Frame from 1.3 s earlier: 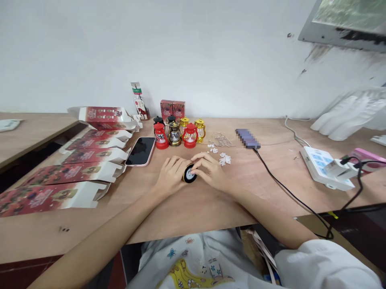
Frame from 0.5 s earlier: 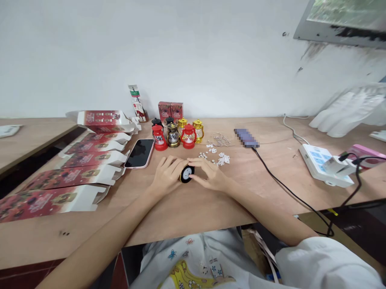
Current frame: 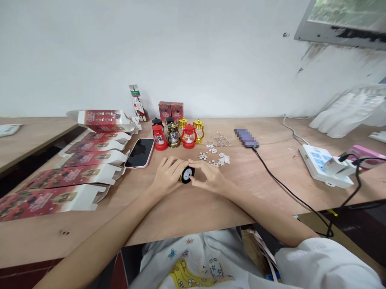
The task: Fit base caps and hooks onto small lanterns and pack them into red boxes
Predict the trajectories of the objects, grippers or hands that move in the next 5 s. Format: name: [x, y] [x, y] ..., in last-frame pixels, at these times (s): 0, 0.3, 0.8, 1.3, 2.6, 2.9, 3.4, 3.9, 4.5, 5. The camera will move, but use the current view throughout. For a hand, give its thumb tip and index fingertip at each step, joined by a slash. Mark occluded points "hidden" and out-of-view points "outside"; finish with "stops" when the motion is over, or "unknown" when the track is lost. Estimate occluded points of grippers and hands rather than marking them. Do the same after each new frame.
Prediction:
bronze mini lantern: [183, 173] [183, 173] [183, 171] [181, 167] [179, 165] [180, 165] [184, 166] [181, 169] stops
left hand: [188, 172]/[189, 165] [184, 169]/[188, 164] [182, 168]/[187, 162] [183, 168]/[184, 158] [181, 165]/[181, 156] [183, 169]/[181, 152] [187, 172]/[187, 156] [187, 170]/[181, 162] [186, 168]/[182, 162] [187, 166]/[182, 162]
right hand: [193, 176]/[188, 167] [194, 176]/[188, 167] [200, 165]/[195, 161] [216, 150]/[214, 146] [191, 167]/[193, 163] [190, 169]/[192, 165] [195, 163]/[196, 163] [189, 168]/[193, 165] [190, 168]/[195, 168] [191, 169]/[196, 169]

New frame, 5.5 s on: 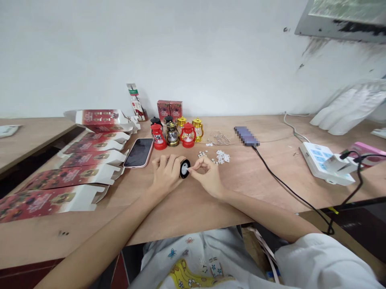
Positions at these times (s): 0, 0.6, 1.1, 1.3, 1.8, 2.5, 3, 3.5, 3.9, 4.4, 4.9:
bronze mini lantern: [182, 168] [182, 169] [181, 168] [173, 160] [172, 153] [187, 161] [186, 161] [186, 161] [186, 161] [172, 151] [174, 152]
left hand: [188, 166]/[183, 160] [186, 166]/[184, 162] [188, 168]/[183, 158] [182, 162]/[174, 148] [165, 148]/[172, 146] [168, 151]/[169, 158] [164, 148]/[162, 162] [172, 154]/[168, 148] [192, 174]/[185, 159] [173, 152]/[177, 154] [174, 154]/[179, 155]
right hand: [190, 169]/[195, 168] [189, 168]/[195, 168] [189, 168]/[194, 162] [197, 157]/[199, 160] [194, 159]/[198, 162] [189, 165]/[192, 158] [205, 190]/[204, 191] unknown

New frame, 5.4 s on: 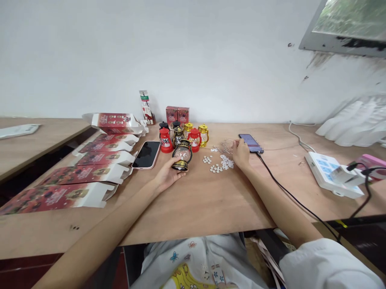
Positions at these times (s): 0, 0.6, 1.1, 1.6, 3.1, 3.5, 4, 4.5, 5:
tangle of wire hooks: [227, 147] [230, 149] [231, 151] hidden [235, 154] [233, 154] [232, 154] [232, 155] [234, 158]
right hand: [234, 142]/[233, 143] [239, 138]/[239, 143] [241, 137]/[243, 143] unknown

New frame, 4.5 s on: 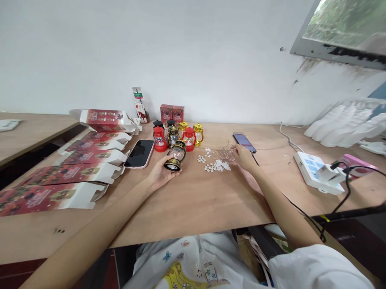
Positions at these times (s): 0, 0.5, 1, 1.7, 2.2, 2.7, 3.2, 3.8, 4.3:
bronze mini lantern: [176, 156] [176, 156] [173, 153] [174, 159] [182, 167] [182, 167] [182, 167] [181, 164] [182, 167]
thin wire hook handle: hidden [237, 146] [235, 143] [217, 157] [201, 169] [201, 168] [200, 170] [200, 166] [202, 170]
left hand: [174, 157]/[179, 158] [174, 156]/[179, 158] [171, 153]/[175, 155] [169, 153]/[160, 153] [175, 156]/[171, 163] stops
right hand: [234, 151]/[231, 150] [239, 146]/[238, 149] [237, 143]/[233, 146] [189, 190]/[189, 184] [194, 177]/[196, 160] [194, 177]/[196, 160] [193, 178]/[197, 160] [196, 174]/[198, 157] [195, 177]/[197, 159]

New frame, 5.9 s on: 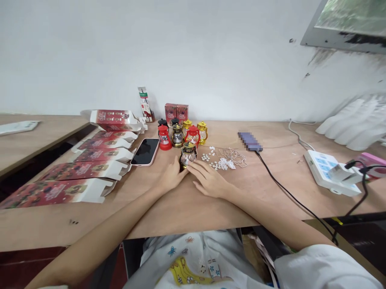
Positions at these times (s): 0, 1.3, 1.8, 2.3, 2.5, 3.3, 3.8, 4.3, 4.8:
bronze mini lantern: [188, 157] [186, 146] stops
red printed cardboard box: [59, 193] [71, 181] [173, 159] [171, 163] [174, 163] [176, 161] [177, 162] [170, 171] [166, 172]
left hand: [191, 168]/[185, 163] [88, 203]/[87, 158] [187, 176]/[188, 164] [188, 178]/[193, 175] [188, 175]/[196, 175] [189, 174]/[192, 168] [188, 179]/[195, 174] [188, 181]/[194, 170] [184, 181]/[186, 168]
right hand: [195, 181]/[186, 167] [189, 241]/[166, 220] [196, 180]/[194, 169] [192, 183]/[192, 182] [192, 180]/[194, 177] [193, 177]/[195, 170] [198, 169]/[200, 157] [197, 172]/[193, 165] [198, 174]/[193, 170]

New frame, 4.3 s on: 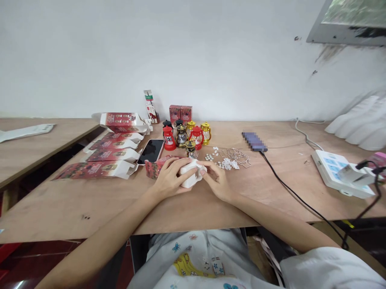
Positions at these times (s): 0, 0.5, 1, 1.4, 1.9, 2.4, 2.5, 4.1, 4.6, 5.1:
bronze mini lantern: [191, 149] [191, 149] [191, 149] [191, 149] [191, 149] [191, 149] [191, 149] hidden [184, 151] [184, 158]
red printed cardboard box: [175, 170] [171, 171] [175, 173] [175, 174] [188, 166] [179, 162] [178, 160] [185, 165] stops
left hand: [192, 180]/[198, 169] [188, 180]/[190, 168] [193, 184]/[195, 173] [194, 186]/[197, 176] [185, 184]/[181, 163] [184, 164]/[166, 138] [183, 163]/[165, 137] [187, 168]/[168, 147] [186, 167]/[168, 143] [185, 170]/[178, 144]
right hand: [201, 171]/[197, 164] [201, 174]/[197, 169] [196, 180]/[199, 172] [194, 182]/[199, 169] [194, 195]/[193, 172] [199, 185]/[193, 185] [201, 179]/[196, 180] unknown

